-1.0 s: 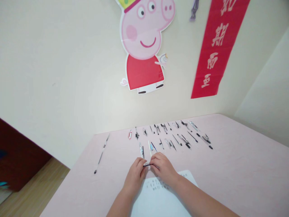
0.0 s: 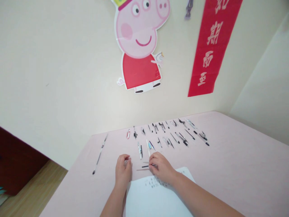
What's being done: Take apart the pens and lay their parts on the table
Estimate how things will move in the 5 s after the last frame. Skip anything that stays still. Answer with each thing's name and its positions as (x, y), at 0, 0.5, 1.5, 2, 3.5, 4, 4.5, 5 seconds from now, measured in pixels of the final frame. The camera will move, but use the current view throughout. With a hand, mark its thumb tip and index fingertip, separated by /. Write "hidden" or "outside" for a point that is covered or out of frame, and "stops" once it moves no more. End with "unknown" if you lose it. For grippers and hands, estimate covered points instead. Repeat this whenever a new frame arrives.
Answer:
clear pen barrel: (142, 169) (137, 162) (142, 160) (143, 161) (145, 161) (144, 165) (146, 162) (146, 162)
pen cap with black clip: hidden hidden (137, 161) hidden hidden hidden (151, 157) (150, 160)
left hand: (129, 160)/(129, 158) (136, 163)/(138, 161) (139, 161)/(136, 157) (139, 161)/(136, 158) (140, 165)/(141, 165) (146, 166)/(147, 166) (140, 166)/(143, 167) (141, 167)/(145, 164)
right hand: (152, 166)/(150, 168) (151, 167)/(149, 166) (150, 158)/(151, 160) (149, 161)/(150, 161) (149, 158)/(151, 162) (147, 161)/(147, 167) (150, 159)/(148, 155) (149, 165)/(148, 166)

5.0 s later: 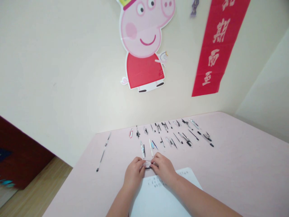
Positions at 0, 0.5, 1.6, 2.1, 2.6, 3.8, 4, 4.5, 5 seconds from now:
black ink refill: (149, 168) (149, 168) (153, 167) (154, 166) (151, 168) hidden hidden hidden (134, 169)
clear pen barrel: (148, 161) (148, 161) (150, 161) (151, 163) (150, 170) hidden hidden (136, 163) (127, 155)
left hand: (144, 166)/(148, 163) (149, 173)/(150, 169) (147, 173)/(149, 173) (147, 171)/(150, 172) (144, 172)/(148, 163) (155, 169)/(157, 163) (152, 171)/(156, 167) (146, 174)/(149, 172) (130, 166)/(134, 165)
right hand: (152, 165)/(151, 165) (156, 159)/(154, 159) (157, 161)/(154, 160) (156, 161)/(153, 162) (157, 162)/(152, 160) (160, 155)/(156, 156) stops

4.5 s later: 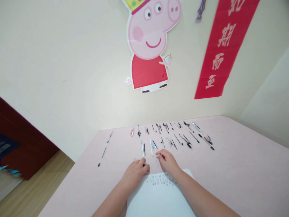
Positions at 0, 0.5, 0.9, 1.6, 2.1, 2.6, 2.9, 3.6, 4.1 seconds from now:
black ink refill: hidden (133, 165) (132, 157) (134, 154) (134, 154) (133, 152) (133, 149) hidden hidden
clear pen barrel: (136, 160) (128, 152) (128, 145) (130, 147) (131, 148) hidden hidden hidden hidden
left hand: (145, 172)/(148, 170) (130, 162)/(134, 162) (130, 155)/(133, 157) (130, 150)/(132, 148) (131, 154)/(133, 151) (133, 154)/(132, 145) (132, 152)/(132, 145) (137, 146)/(136, 145) (136, 146)/(136, 145)

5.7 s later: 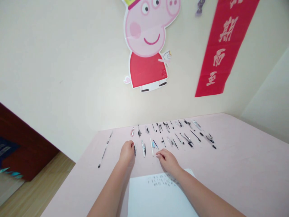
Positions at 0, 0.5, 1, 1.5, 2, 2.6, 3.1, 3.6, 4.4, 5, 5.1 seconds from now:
clear pen with black end: (103, 157) (103, 157) (103, 157) (103, 157) (103, 157) (103, 157) (103, 157) (104, 149) (110, 150) (149, 159) (151, 158)
left hand: (132, 146)/(134, 146) (132, 152)/(130, 145) (137, 151)/(133, 144) (138, 145)/(135, 143) (137, 145)/(134, 141) (131, 157)/(133, 159) (127, 153)/(127, 156) (105, 150)/(103, 148) (107, 154)/(109, 149) (149, 159)/(150, 161) (151, 161)/(152, 162)

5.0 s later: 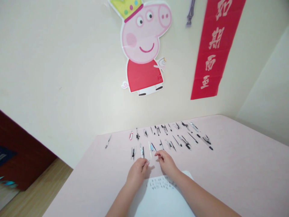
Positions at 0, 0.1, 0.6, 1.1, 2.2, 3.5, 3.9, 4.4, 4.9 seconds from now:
clear pen with black end: (147, 162) (149, 161) (143, 170) (142, 170) (142, 170) (140, 165) (138, 168) (142, 157) (142, 159)
left hand: (147, 163)/(148, 164) (149, 164)/(151, 165) (152, 167)/(153, 168) (152, 167)/(154, 166) (151, 167)/(152, 170) (145, 163)/(146, 162) (138, 152)/(140, 151) (137, 154)/(138, 154) (146, 158)/(146, 157)
right hand: (161, 159)/(155, 157) (160, 159)/(155, 157) (154, 162)/(153, 163) (154, 162)/(153, 164) (153, 164)/(153, 166) (155, 168)/(153, 166) (155, 162)/(153, 163) (153, 160)/(154, 169) (154, 158)/(156, 168)

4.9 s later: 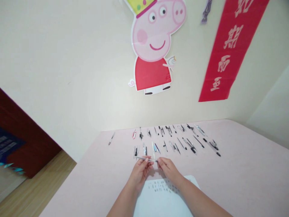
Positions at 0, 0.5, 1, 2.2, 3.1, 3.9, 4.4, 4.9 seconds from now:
right hand: (158, 159)/(159, 169) (157, 159)/(160, 168) (158, 158)/(160, 168) (158, 158)/(161, 165) (157, 159)/(159, 164) stops

